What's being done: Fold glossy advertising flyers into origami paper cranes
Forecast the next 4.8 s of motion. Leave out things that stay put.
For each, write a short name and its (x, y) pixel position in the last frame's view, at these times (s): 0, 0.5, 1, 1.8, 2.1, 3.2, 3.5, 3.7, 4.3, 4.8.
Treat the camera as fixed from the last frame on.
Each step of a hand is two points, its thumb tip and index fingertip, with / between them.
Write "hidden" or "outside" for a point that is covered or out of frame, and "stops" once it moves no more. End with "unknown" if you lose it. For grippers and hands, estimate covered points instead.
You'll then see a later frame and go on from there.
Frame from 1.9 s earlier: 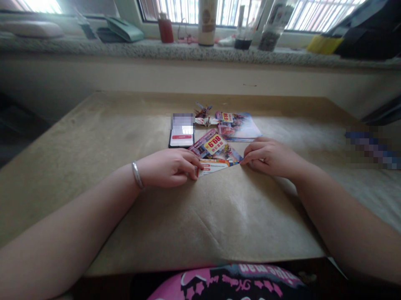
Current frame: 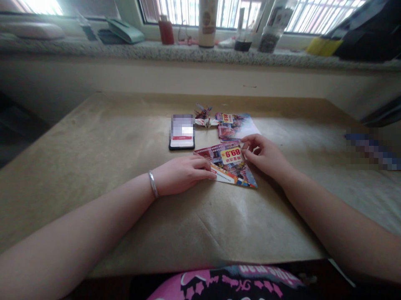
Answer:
partly folded glossy flyer: (231, 163) (233, 173) (223, 174) (223, 153) (223, 153) (229, 153) (231, 156) stops
left hand: (206, 176)/(216, 179) (204, 175)/(214, 179) (203, 171)/(210, 166) (207, 169)/(210, 164) (207, 168)/(210, 163) (204, 170)/(215, 165) (205, 171)/(214, 165) (205, 172)/(215, 165) (205, 175)/(221, 170) (207, 173)/(218, 167)
right hand: (243, 152)/(239, 143) (242, 157)/(237, 150) (244, 169)/(239, 170) (240, 156)/(233, 154) (245, 163)/(230, 160) (238, 163)/(236, 170) (243, 157)/(242, 165) (244, 156)/(251, 166) (236, 160)/(243, 162) (236, 155)/(244, 158)

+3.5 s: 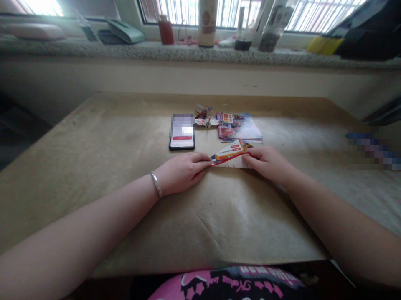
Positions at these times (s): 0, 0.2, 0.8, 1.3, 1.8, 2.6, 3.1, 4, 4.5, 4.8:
partly folded glossy flyer: (232, 156) (234, 156) (233, 157) (233, 156) (222, 158) (223, 160) (222, 160) (239, 152) stops
left hand: (205, 171)/(214, 165) (205, 172)/(215, 166) (206, 175)/(221, 170) (208, 174)/(218, 168) (209, 175)/(221, 168) (208, 174)/(219, 169) (212, 176)/(218, 168) (212, 174)/(215, 170) (212, 173)/(213, 171) (212, 174)/(212, 171)
right hand: (243, 157)/(242, 165) (245, 156)/(252, 166) (236, 160)/(243, 162) (237, 155)/(245, 158) (228, 165)/(225, 164) (223, 161)/(230, 162) (221, 161)/(230, 161) (219, 162)/(224, 164) stops

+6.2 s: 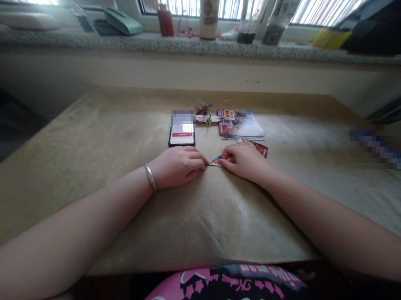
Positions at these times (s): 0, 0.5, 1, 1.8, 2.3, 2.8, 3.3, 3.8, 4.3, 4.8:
partly folded glossy flyer: (241, 150) (241, 150) (241, 149) (242, 150) (240, 148) (228, 153) (226, 154) (222, 155) (221, 152) (223, 152)
left hand: (198, 168)/(204, 171) (202, 168)/(213, 168) (205, 170)/(213, 167) (198, 168)/(208, 170) (202, 168)/(212, 169) (206, 172)/(216, 167) (206, 172)/(215, 169) (207, 176)/(212, 173) (211, 176)/(217, 174) (214, 174)/(218, 174)
right hand: (220, 160)/(224, 162) (219, 160)/(224, 161) (220, 159)/(224, 161) (221, 161)/(225, 163) (216, 162)/(220, 164) (225, 160)/(230, 161) (225, 161)/(229, 159) (225, 156)/(225, 149) (227, 148)/(224, 138) (231, 147)/(227, 143)

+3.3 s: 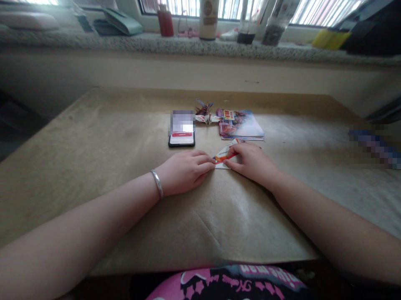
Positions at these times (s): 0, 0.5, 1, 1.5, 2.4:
left hand: (207, 172)/(215, 169) (207, 176)/(213, 173) (212, 177)/(218, 174) (215, 175)/(218, 174) (214, 175)/(224, 169)
right hand: (226, 161)/(230, 159) (226, 157)/(226, 150) (228, 149)/(224, 139) (231, 148)/(227, 143) (234, 148)/(233, 148)

